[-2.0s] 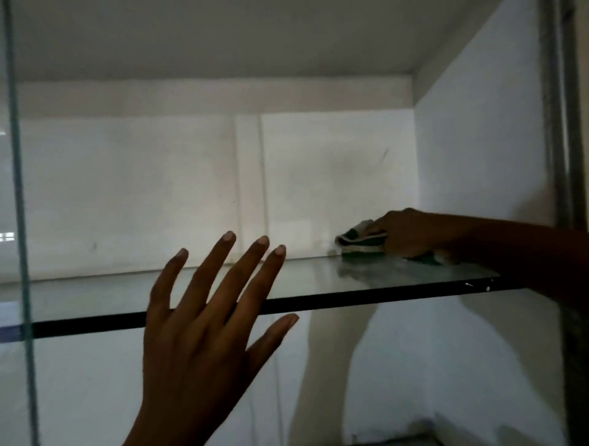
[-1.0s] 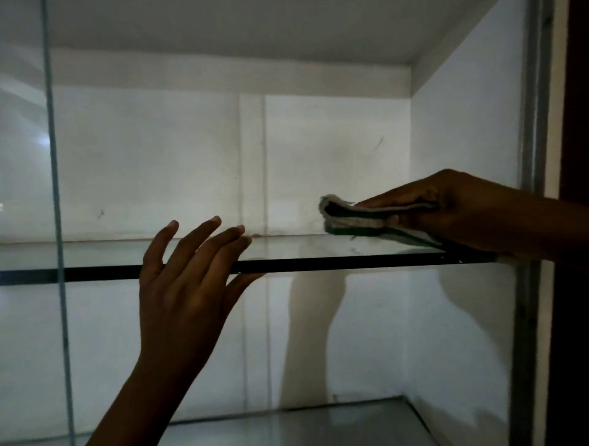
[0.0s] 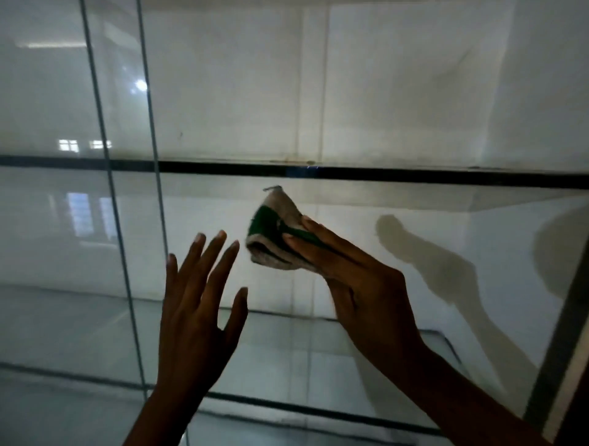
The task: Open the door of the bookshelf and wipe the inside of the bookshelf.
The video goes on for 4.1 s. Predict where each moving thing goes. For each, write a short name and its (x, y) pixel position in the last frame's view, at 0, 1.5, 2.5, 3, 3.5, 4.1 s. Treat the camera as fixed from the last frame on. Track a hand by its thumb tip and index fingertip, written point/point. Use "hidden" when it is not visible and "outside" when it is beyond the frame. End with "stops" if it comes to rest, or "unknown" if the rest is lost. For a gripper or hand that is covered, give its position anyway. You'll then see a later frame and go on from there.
green and white striped rag: (285, 235) (132, 325) (212, 315) (282, 389) (430, 326) (348, 352)
left hand: (241, 286)/(226, 241) (166, 329)/(127, 296) (198, 357)/(168, 318) (253, 366)/(249, 329) (316, 369)/(318, 329) (310, 349)/(315, 320)
right hand: (322, 262)/(302, 225) (147, 329)/(126, 324) (232, 324)/(220, 310) (305, 395)/(282, 385) (432, 339)/(417, 315) (359, 369)/(339, 340)

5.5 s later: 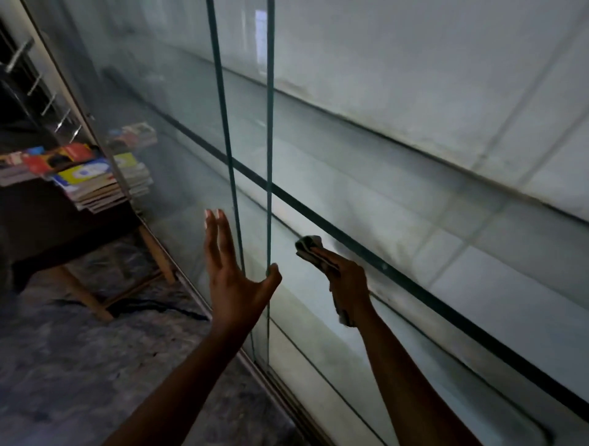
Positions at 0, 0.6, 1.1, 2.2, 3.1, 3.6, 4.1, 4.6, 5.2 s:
green and white striped rag: (320, 259) (254, 234) (294, 312) (311, 324) (514, 420) (355, 362) outside outside (344, 404)
left hand: (275, 261)/(220, 213) (276, 267)/(219, 218) (264, 353)/(252, 338) (294, 335)/(297, 318) (345, 386)/(358, 381) (316, 368)/(350, 378) (314, 348)/(332, 362) (321, 362)/(327, 365) (320, 358)/(323, 363)
right hand: (314, 263)/(319, 266) (269, 246)/(251, 230) (311, 323)/(291, 315) (326, 341)/(308, 325) (502, 442)/(503, 404) (357, 396)/(346, 358) outside/(393, 442) outside (355, 418)/(353, 396)

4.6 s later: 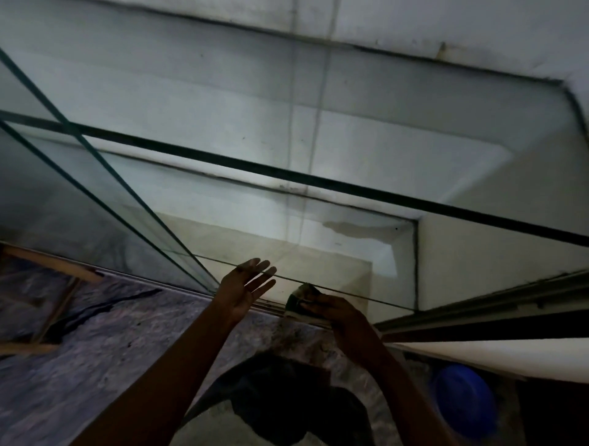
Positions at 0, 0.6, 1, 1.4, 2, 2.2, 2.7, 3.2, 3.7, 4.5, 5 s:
green and white striped rag: (305, 303) (292, 278) (277, 265) (283, 310) (264, 298) (256, 284) (223, 234) (178, 234) (203, 265) (351, 264) (307, 260)
left hand: (256, 264)/(262, 263) (254, 262)/(257, 263) (257, 261)/(262, 269) (228, 342)/(235, 342) (214, 313)/(176, 289) (223, 284)/(174, 263) (220, 273)/(172, 269) (222, 280)/(179, 273) (219, 288)/(188, 277) (271, 291)/(269, 264) (270, 286)/(270, 270)
right hand: (318, 319)/(309, 300) (302, 284)/(296, 272) (296, 272)/(277, 262) (288, 316)/(278, 306) (275, 314)/(265, 293) (266, 298)/(254, 281) (240, 238)/(226, 230) (187, 239)/(177, 227) (215, 268)/(201, 265) (357, 271)/(356, 260) (310, 276)/(304, 256)

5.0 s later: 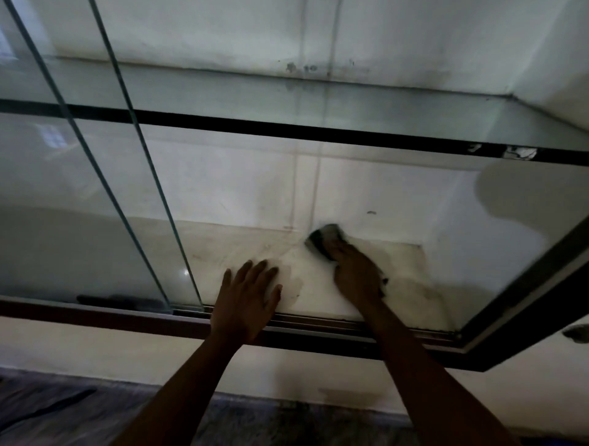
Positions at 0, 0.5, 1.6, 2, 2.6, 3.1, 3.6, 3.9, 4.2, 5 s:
green and white striped rag: (329, 244) (395, 289) (297, 291) (290, 315) outside outside outside outside outside hidden
left hand: (276, 286)/(272, 270) (265, 303)/(259, 290) (223, 360)/(216, 316) (217, 359)/(219, 316) outside outside outside outside outside unknown
right hand: (340, 266)/(323, 240) (420, 304)/(408, 275) (319, 318)/(310, 284) (286, 355)/(277, 312) outside/(273, 429) outside outside outside outside unknown

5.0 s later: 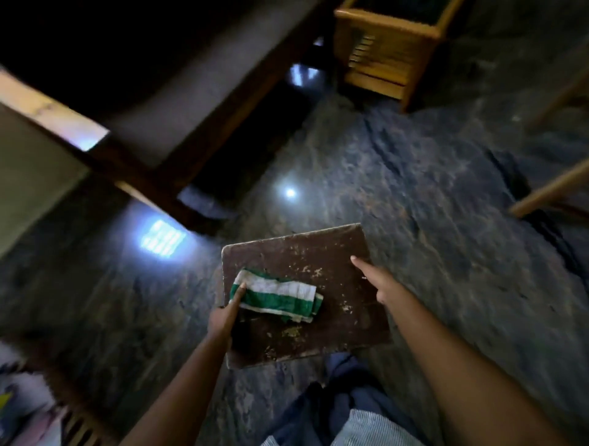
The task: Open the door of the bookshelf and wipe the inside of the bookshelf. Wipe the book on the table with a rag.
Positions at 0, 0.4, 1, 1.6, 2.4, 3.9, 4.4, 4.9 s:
green and white striped rag: (276, 296) (191, 265) (152, 289) (135, 283) (282, 155) outside outside outside
brown wooden stool: (302, 296) (210, 252) (162, 273) (160, 265) (160, 265) hidden hidden hidden
left hand: (242, 282)/(241, 305) (150, 266)/(165, 286) (116, 291)/(134, 313) (120, 325)/(126, 327) (226, 175)/(232, 180) outside outside outside
right hand: (341, 250)/(348, 260) (224, 208)/(239, 214) (178, 233)/(189, 237) (130, 292)/(117, 290) (289, 151)/(288, 154) outside outside outside

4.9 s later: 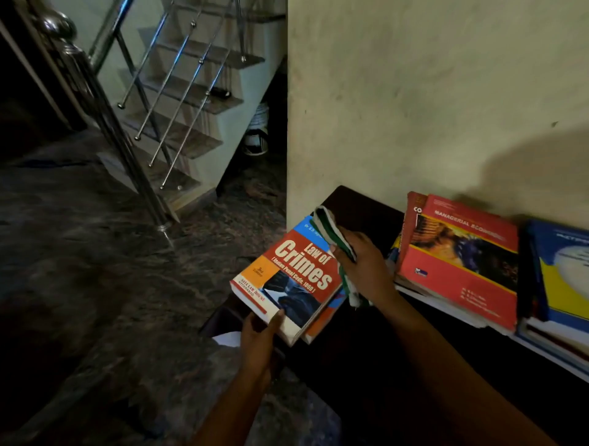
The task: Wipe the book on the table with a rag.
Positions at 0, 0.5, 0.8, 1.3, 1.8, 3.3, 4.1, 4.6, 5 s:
green and white striped rag: (336, 246) (295, 240) (255, 275) (310, 272) (393, 238) (256, 286) (292, 301) (379, 314) (570, 442)
orange Law of Crimes book: (294, 274) (291, 284) (291, 284) (291, 281) (305, 224) (292, 259) (293, 269) (300, 269) (405, 400)
left hand: (284, 315)/(274, 306) (257, 318)/(263, 310) (228, 314)/(259, 312) (252, 289)/(260, 291) (294, 237)/(300, 209) (237, 286)/(252, 285) (237, 278)/(258, 281) (276, 282)/(261, 276) (406, 411)/(358, 351)
right hand: (334, 248)/(336, 228) (286, 262)/(287, 242) (255, 311)/(250, 287) (327, 291)/(317, 267) (397, 247)/(397, 222) (278, 290)/(257, 272) (286, 341)/(280, 309) (393, 335)/(379, 305) outside/(565, 418)

